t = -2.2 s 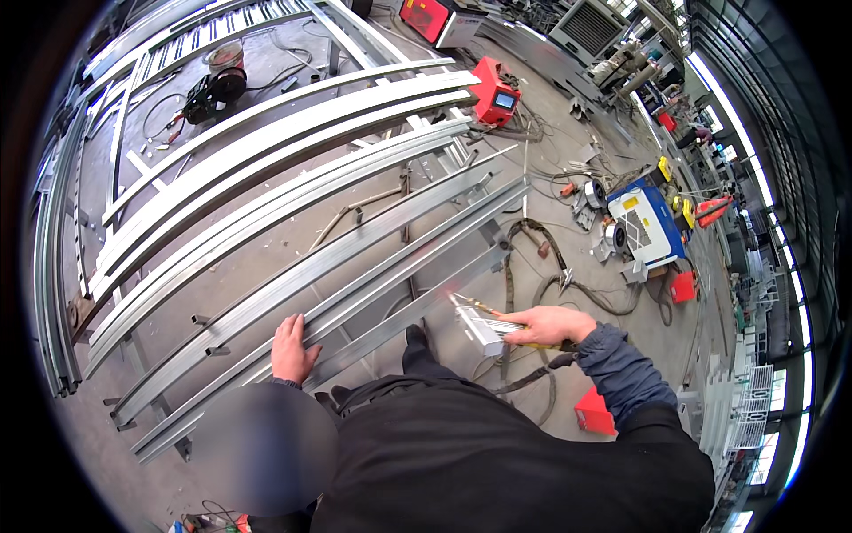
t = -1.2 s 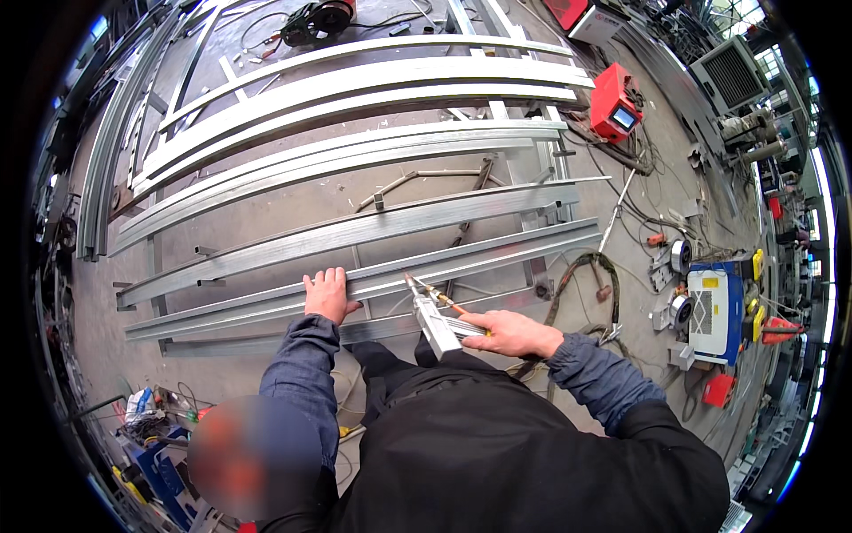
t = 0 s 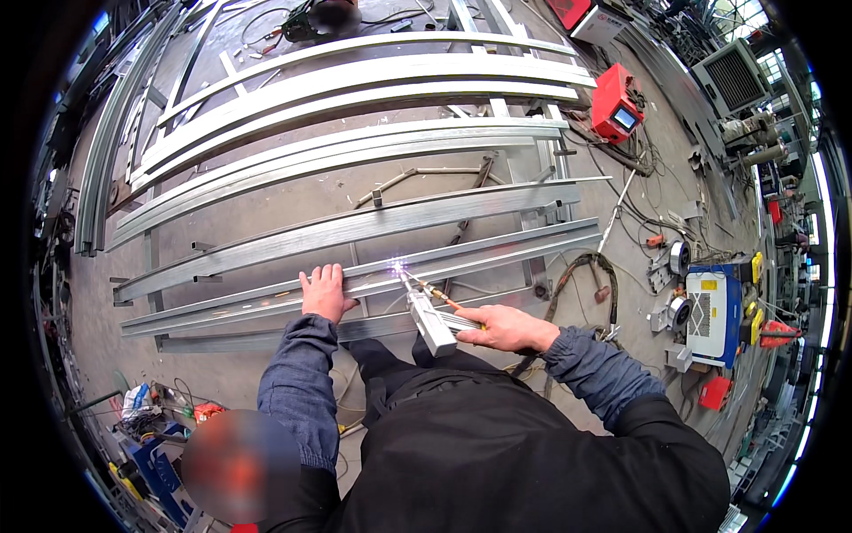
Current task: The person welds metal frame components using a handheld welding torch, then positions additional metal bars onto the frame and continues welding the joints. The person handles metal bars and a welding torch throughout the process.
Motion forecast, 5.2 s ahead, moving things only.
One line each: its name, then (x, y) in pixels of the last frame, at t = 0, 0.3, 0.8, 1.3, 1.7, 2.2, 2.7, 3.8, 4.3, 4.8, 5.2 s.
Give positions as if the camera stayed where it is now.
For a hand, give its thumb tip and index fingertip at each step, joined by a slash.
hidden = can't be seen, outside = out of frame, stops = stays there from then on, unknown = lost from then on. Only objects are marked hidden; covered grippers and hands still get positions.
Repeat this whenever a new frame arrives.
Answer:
handheld welding torch with yellow-taped grip: (434, 324) (436, 324) (438, 323) (441, 323) (443, 323) (457, 330) (475, 314) (487, 246) (460, 240) stops
right hand: (460, 338)/(453, 319) (461, 338)/(455, 317) (464, 338)/(457, 317) (466, 336)/(461, 316) (469, 336)/(463, 316) (485, 345)/(469, 320) (498, 340)/(489, 309) (512, 241)/(504, 260) (476, 232)/(480, 252) (477, 230)/(482, 250) (478, 229)/(482, 246)

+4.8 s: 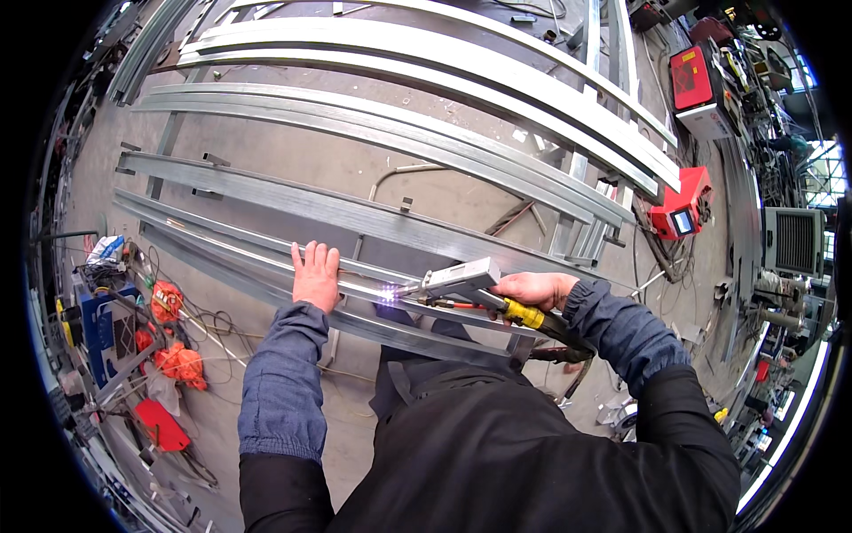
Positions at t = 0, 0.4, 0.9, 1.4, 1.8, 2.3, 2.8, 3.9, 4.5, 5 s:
handheld welding torch with yellow-taped grip: (467, 282) (469, 283) (471, 285) (474, 288) (497, 304) (571, 321) (587, 389) (601, 396) (602, 388) (603, 386)
left hand: (336, 283)/(333, 251) (337, 285)/(334, 252) (336, 287)/(333, 251) (334, 286)/(331, 248) (342, 290)/(338, 249) (554, 416)/(561, 397) (525, 447)/(541, 438) (535, 336)/(551, 304) stops
right hand: (488, 289)/(482, 309) (489, 289)/(484, 305) (492, 292)/(487, 308) (494, 296)/(492, 316) (520, 314)/(508, 328) (588, 363)/(570, 333) (570, 428)/(612, 403) (597, 408)/(613, 380) (598, 400)/(612, 373) (599, 399)/(612, 370)

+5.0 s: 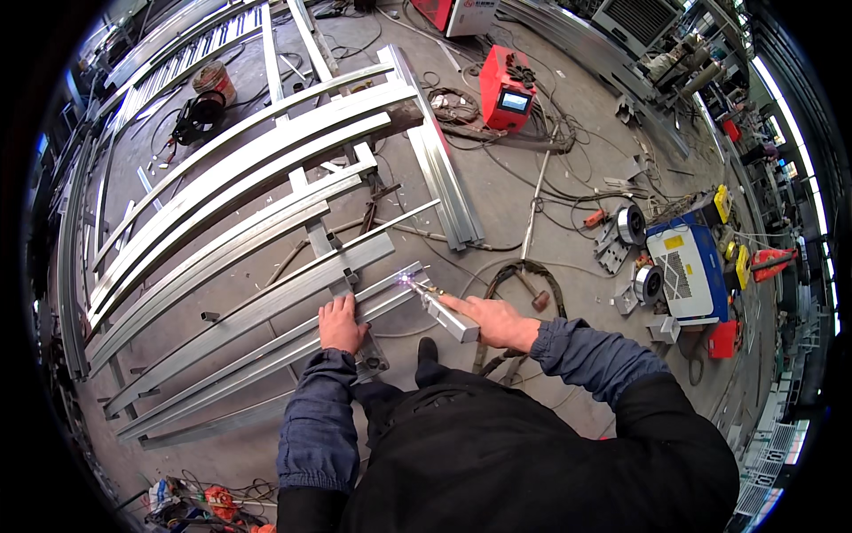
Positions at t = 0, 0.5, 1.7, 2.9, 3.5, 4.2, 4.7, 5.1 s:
handheld welding torch with yellow-taped grip: (451, 317) (453, 317) (457, 314) (480, 279) (366, 297) (340, 276) (348, 267) (348, 266)
left hand: (367, 327)/(351, 295) (367, 327)/(351, 294) (367, 327)/(350, 294) (435, 351)/(416, 299) (310, 384)/(307, 335) (269, 351)/(290, 316) (275, 336)/(296, 306) (276, 337)/(296, 310)
right hand: (466, 331)/(442, 297) (467, 331)/(443, 296) (469, 329)/(449, 293) (474, 313)/(479, 256) (348, 292)/(369, 273) (321, 282)/(343, 281) (327, 273)/(348, 278) (329, 273)/(349, 280)

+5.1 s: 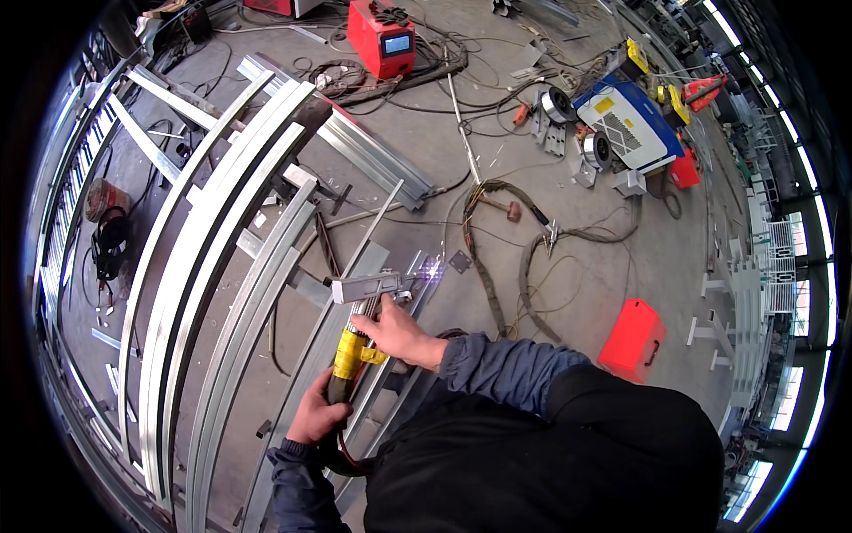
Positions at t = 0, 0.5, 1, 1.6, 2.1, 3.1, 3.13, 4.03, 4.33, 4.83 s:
handheld welding torch with yellow-taped grip: (363, 297) (363, 299) (362, 301) (361, 306) (361, 314) (320, 493) (333, 495) (380, 405) (376, 384) hidden
left hand: (349, 409)/(343, 369) (350, 409)/(344, 369) (350, 412)/(344, 373) (349, 418)/(344, 378) (350, 427)/(343, 385) (417, 485)/(412, 440) (428, 482)/(422, 440) (413, 444)/(404, 429) (427, 485)/(420, 480) outside
right hand: (354, 317)/(370, 309) (353, 319)/(371, 310) (352, 323)/(371, 315) (352, 329)/(369, 320) (353, 337)/(367, 319) (486, 433)/(459, 418) (496, 429)/(467, 415) (428, 391)/(412, 377) (401, 382)/(388, 368) (365, 449)/(363, 436)

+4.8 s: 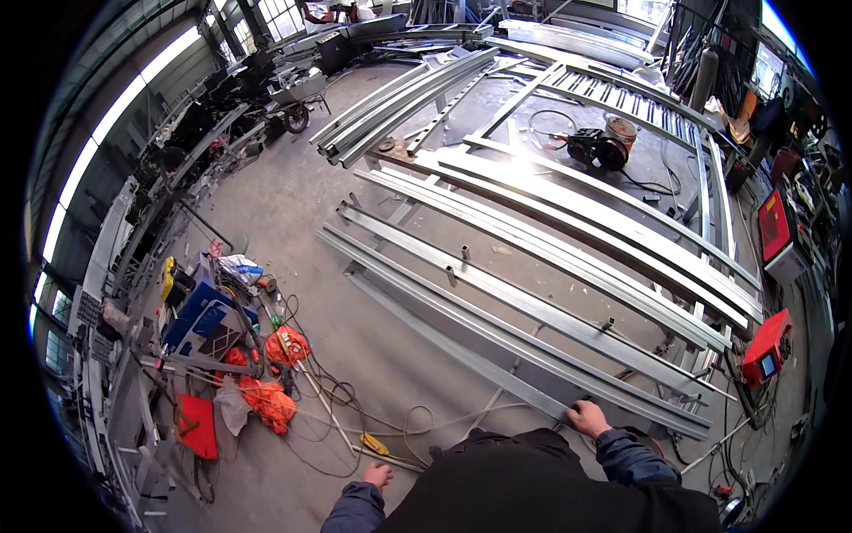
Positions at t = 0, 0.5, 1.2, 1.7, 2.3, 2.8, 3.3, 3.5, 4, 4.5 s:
long ridged steel channel: (469, 318) (458, 307) (399, 296) (338, 295) (322, 206) (305, 154) (320, 118) (337, 103) (360, 74) (368, 66)
left hand: (391, 467)/(388, 460) (391, 405)/(387, 390) (335, 284)/(350, 260) (297, 291)/(303, 280) (265, 277)/(264, 266) (249, 262)/(247, 255) (277, 195)/(277, 192) (286, 182)/(285, 181) (300, 155)/(298, 156) (360, 113)/(358, 106)
right hand: (570, 410)/(575, 407) (507, 357)/(512, 323) (475, 366)/(485, 341) (372, 332)/(379, 307) (329, 226)/(324, 216) (306, 181)/(297, 180) (309, 173)/(299, 173) (321, 158)/(313, 158) (364, 112)/(362, 108) (356, 138)/(361, 131)

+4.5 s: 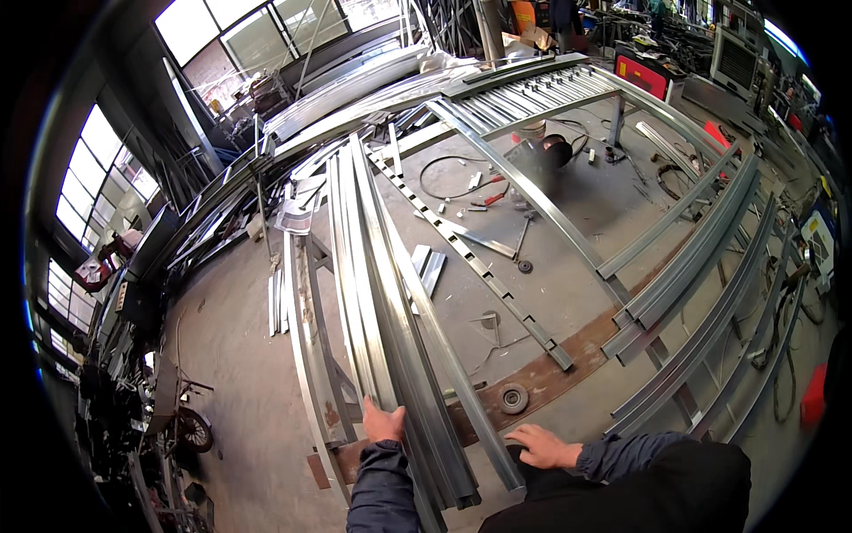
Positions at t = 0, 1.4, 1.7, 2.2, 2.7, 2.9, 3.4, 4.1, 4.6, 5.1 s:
long ridged steel channel: (373, 333) (525, 334) stops
long narrow steel bar: (706, 280) (706, 280) (706, 280) (687, 278) (720, 285) (731, 283) (733, 295) (748, 338) (746, 353) (721, 366)
left hand: (397, 409)/(365, 401) (565, 482)/(562, 464) (575, 478)/(570, 452) (566, 493)/(554, 476) (656, 398)/(651, 374) (679, 394)/(668, 388) (650, 449)/(646, 429) (641, 477)/(637, 466) (645, 491)/(646, 475) (578, 509)/(576, 492)
right hand: (521, 450)/(503, 435) (643, 392)/(637, 398) (643, 394)/(642, 400) (630, 336)/(622, 347) (669, 355)/(658, 363) (694, 364)/(678, 373) (717, 322)/(715, 327) (730, 370)/(732, 378) (703, 413)/(708, 411) (711, 409)/(715, 412)

